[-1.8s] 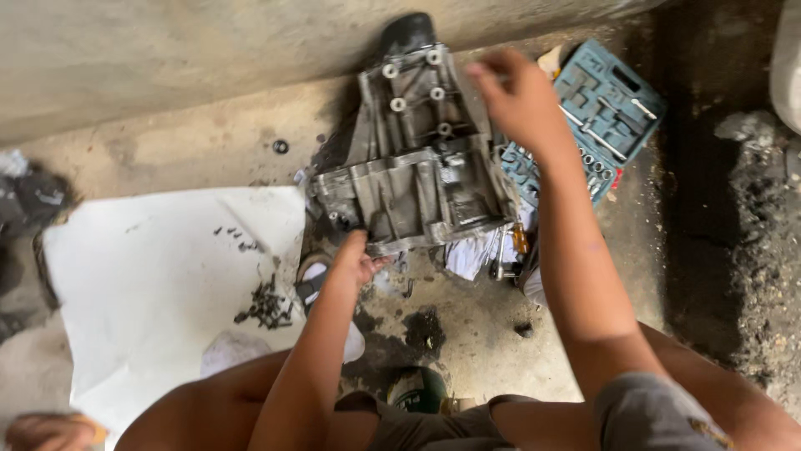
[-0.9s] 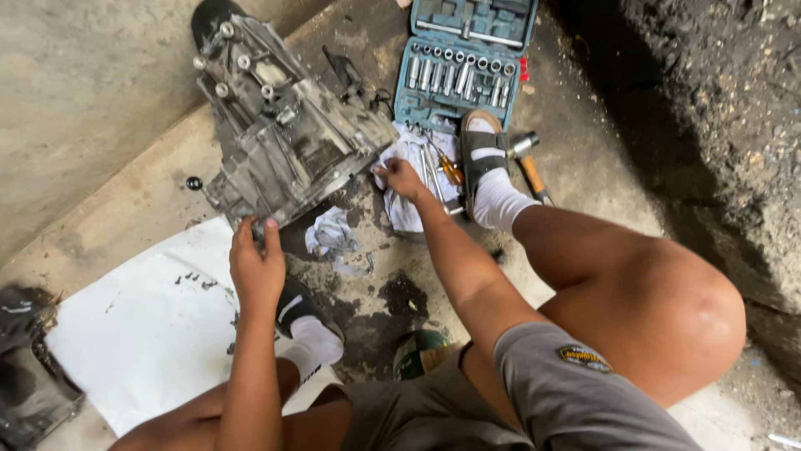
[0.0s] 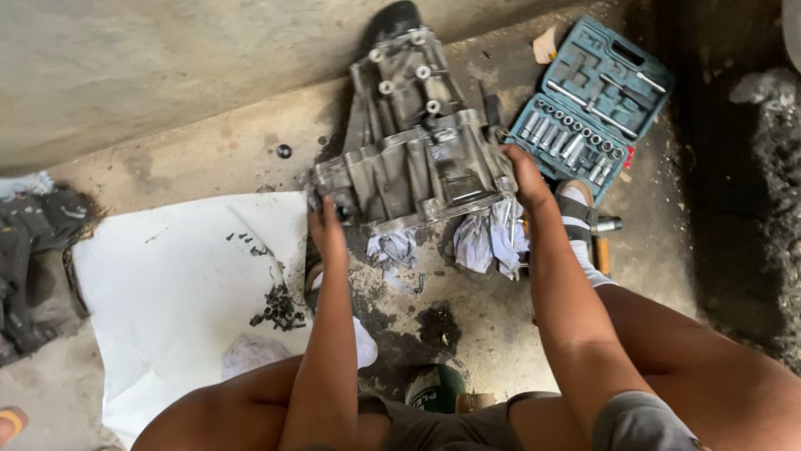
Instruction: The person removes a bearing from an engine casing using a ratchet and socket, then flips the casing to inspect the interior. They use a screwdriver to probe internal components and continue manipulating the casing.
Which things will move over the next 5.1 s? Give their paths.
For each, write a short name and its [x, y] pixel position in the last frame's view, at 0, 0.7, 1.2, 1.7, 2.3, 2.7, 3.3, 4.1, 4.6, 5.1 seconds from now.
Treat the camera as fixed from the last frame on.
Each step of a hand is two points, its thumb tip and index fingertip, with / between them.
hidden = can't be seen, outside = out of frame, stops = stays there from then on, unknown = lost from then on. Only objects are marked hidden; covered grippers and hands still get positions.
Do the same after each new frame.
grey metal gearbox casing: [411, 144] [410, 136] [417, 133] [410, 149] [430, 199] [426, 191] [379, 158] [405, 172] [390, 162] [381, 152]
left hand: [325, 186]/[317, 188] [320, 121]/[327, 111] [367, 96]/[347, 119] [376, 134]/[334, 159] [397, 201]/[356, 221] [349, 204]/[357, 219] [252, 121]/[285, 148] [286, 113]/[316, 141] [344, 102]/[336, 96] unknown
right hand: [499, 137]/[481, 138] [488, 176]/[479, 163] [469, 182]/[475, 188] [470, 178]/[476, 163] [488, 239]/[492, 219] [500, 225]/[502, 217] [461, 161]/[483, 173] [491, 194]/[509, 197] [460, 182]/[484, 187] [515, 213]/[548, 184]

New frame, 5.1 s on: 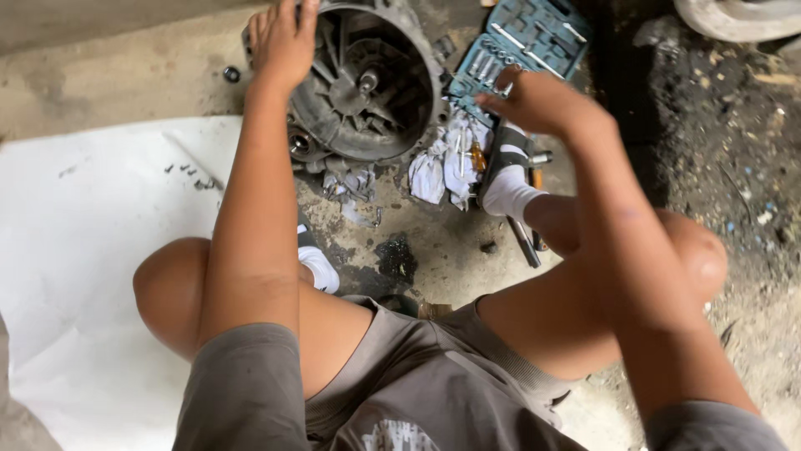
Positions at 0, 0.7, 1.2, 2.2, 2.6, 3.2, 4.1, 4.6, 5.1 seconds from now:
grey metal gearbox casing: [341, 65] [329, 51] [326, 51] [319, 52] [321, 36] [321, 49] [338, 59] [333, 60] [342, 62]
right hand: [475, 105]/[501, 87] [671, 165]/[670, 155] [622, 129]/[623, 120] [733, 225]/[726, 221] [524, 97]/[519, 96] [392, 5]/[406, 19] outside outside outside

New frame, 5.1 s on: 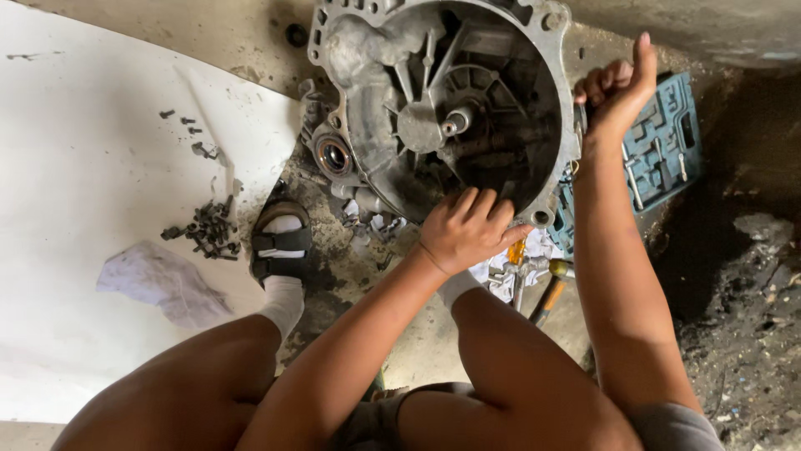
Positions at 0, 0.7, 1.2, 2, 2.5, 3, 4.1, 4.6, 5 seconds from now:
grey metal gearbox casing: [441, 106] [440, 106] [441, 105] [431, 95] [429, 89] [442, 97] [464, 121] [466, 128] [480, 132]
left hand: [531, 226]/[494, 213] [531, 229]/[496, 212] [530, 226]/[495, 214] [518, 200]/[488, 187] [403, 231]/[370, 206] [266, 192]/[285, 178] [321, 112]/[316, 92] [409, 153]/[412, 132] [436, 191]/[439, 163]
right hand: [652, 36]/[618, 86] [641, 34]/[619, 80] [603, 70]/[596, 89] [553, 71]/[570, 108] [552, 74]/[549, 85] [560, 84]/[564, 115] [569, 114]/[566, 126] [583, 120]/[574, 112] [593, 113]/[580, 99]

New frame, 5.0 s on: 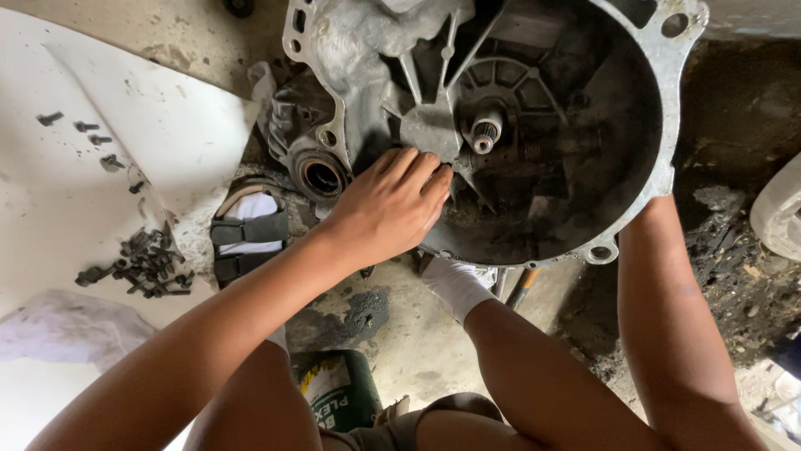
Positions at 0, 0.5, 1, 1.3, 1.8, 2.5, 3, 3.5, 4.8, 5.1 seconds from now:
left hand: [442, 201]/[442, 166] [479, 217]/[464, 162] [480, 220]/[466, 164] [479, 222]/[465, 163] [477, 218]/[467, 160] [425, 189]/[424, 168] [417, 196]/[418, 172] [416, 196]/[419, 175] [265, 150]/[251, 130] [293, 157]/[269, 129]
right hand: [601, 101]/[585, 82] [610, 92]/[593, 67] [607, 98]/[589, 72] [601, 98]/[585, 71] [616, 108]/[593, 70] [614, 103]/[594, 66] [614, 106]/[594, 68] [613, 101]/[593, 64] [602, 92]/[585, 55] [602, 84]/[586, 45]

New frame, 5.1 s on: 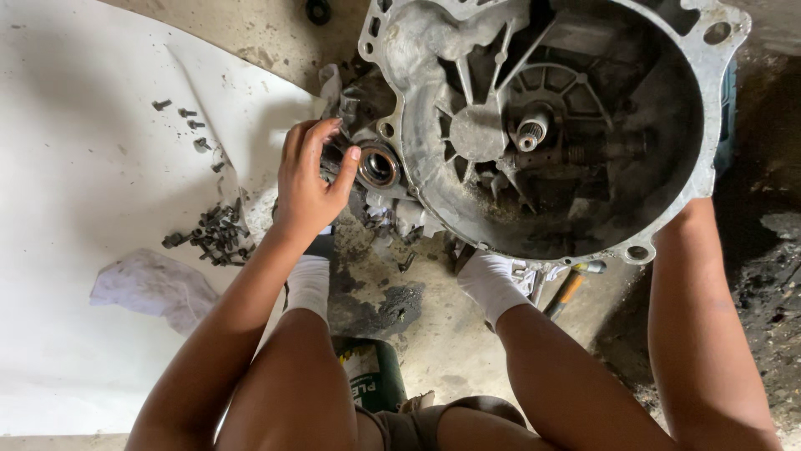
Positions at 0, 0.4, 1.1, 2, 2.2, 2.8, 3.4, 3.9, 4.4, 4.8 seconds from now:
grey metal gearbox casing: [526, 128] [531, 127] [527, 131] [504, 126] [509, 119] [523, 113] [539, 114] [547, 112] [548, 116] [555, 115]
left hand: [354, 149]/[336, 123] [323, 148]/[319, 139] [334, 161]/[334, 181] [319, 103]/[327, 123] [328, 91]/[337, 109] [366, 60]/[370, 58] [368, 67]/[382, 60] [368, 71]/[377, 75] [369, 74]/[376, 74] [371, 68]/[381, 62]
right hand: [658, 94]/[643, 57] [657, 97]/[640, 68] [643, 106]/[629, 95] [632, 111]/[625, 115] [633, 112]/[626, 110] [642, 105]/[633, 80] [644, 99]/[634, 82] [629, 112]/[621, 100] [645, 109]/[636, 101] [666, 70]/[654, 68]

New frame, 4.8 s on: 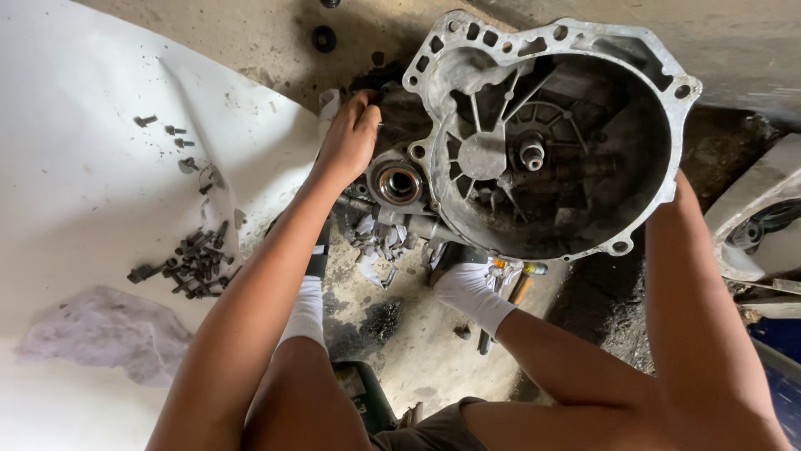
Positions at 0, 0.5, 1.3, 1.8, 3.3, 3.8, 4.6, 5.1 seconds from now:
grey metal gearbox casing: [526, 144] [521, 144] [509, 147] [487, 146] [460, 135] [479, 129] [482, 115] [464, 113]
amber-handled screwdriver: [499, 264] [499, 264] [499, 264] [499, 264] [499, 264] [498, 250] [640, 146] [640, 182]
left hand: [377, 99]/[379, 93] [372, 102]/[372, 106] [370, 100]/[375, 91] [363, 102]/[372, 94] [497, 255]/[477, 237] [486, 239]/[463, 231] [499, 237]/[471, 221] [478, 46]/outside
right hand: [598, 113]/[587, 111] [593, 120]/[583, 119] [587, 123]/[576, 124] [586, 122]/[577, 123] [546, 137]/[537, 152] [477, 249]/[487, 245] [589, 139]/[632, 102] [576, 184]/[635, 156]

